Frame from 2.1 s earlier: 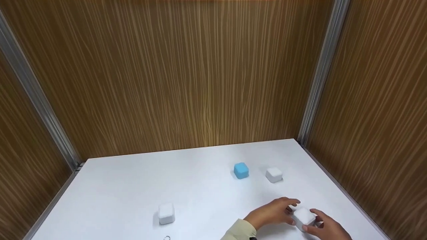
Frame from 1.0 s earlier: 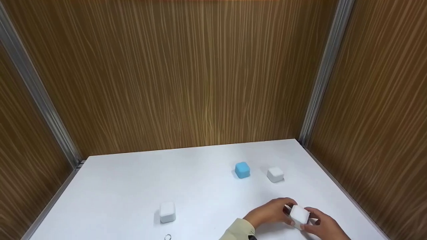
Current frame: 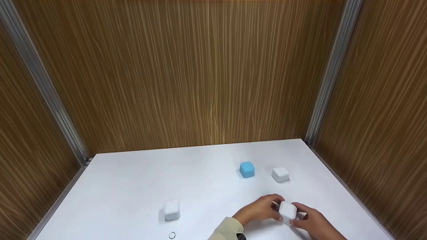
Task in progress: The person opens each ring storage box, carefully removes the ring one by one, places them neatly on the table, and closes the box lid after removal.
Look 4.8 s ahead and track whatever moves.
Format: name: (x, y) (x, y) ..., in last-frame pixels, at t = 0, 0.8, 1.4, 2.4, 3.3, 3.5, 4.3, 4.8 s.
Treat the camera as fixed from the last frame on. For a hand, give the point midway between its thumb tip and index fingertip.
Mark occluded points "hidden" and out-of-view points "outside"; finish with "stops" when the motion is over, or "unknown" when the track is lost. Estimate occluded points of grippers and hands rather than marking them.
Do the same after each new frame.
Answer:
white ring box: (288, 212) (271, 208) (260, 205) (239, 204) (222, 202) (218, 202) (209, 201) (209, 200)
left hand: (287, 209) (270, 206) (259, 204) (239, 203) (221, 201) (217, 201) (209, 200) (209, 199)
right hand: (294, 211) (277, 207) (265, 204) (245, 202) (226, 200) (223, 199) (214, 198) (215, 196)

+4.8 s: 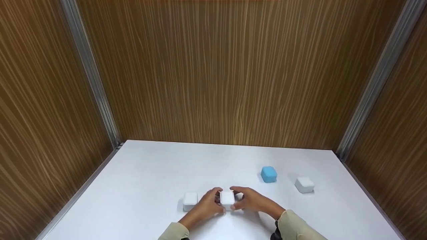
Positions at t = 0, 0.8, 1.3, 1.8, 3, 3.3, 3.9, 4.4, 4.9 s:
right hand: (234, 196) (232, 197) (232, 196) (232, 192) (234, 184) (238, 189) (234, 197) (232, 200) (231, 200)

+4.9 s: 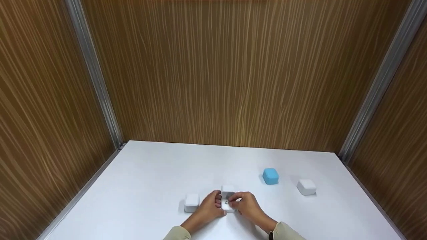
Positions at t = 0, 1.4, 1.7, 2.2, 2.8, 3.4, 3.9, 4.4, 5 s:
gold ring: (228, 202) (228, 201) (228, 201) (229, 201) (230, 205) (229, 220) (228, 227) stops
right hand: (233, 202) (232, 200) (232, 200) (233, 198) (234, 203) (235, 217) (233, 225) (233, 223) (235, 205)

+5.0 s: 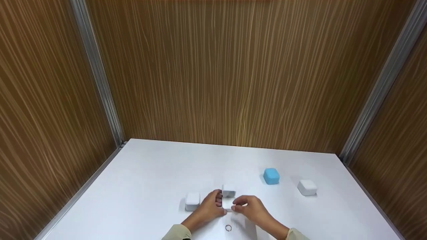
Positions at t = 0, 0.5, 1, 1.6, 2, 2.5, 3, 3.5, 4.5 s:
left hand: (228, 200) (228, 200) (229, 199) (228, 200) (228, 200) (229, 200) (229, 201) (229, 201) (236, 184)
right hand: (236, 204) (238, 187) (234, 183) (232, 185) (233, 189) (233, 194) (234, 200) (234, 200) (247, 189)

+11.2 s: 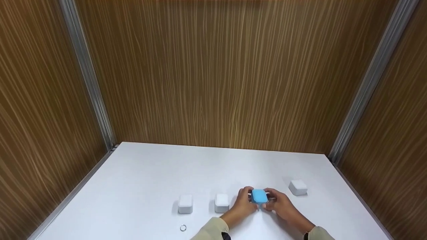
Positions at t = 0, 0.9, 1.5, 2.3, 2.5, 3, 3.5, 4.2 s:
left hand: (259, 195) (255, 201) stops
right hand: (266, 196) (262, 201) (261, 201) (260, 200) (259, 199) (259, 197) (259, 193) (261, 188)

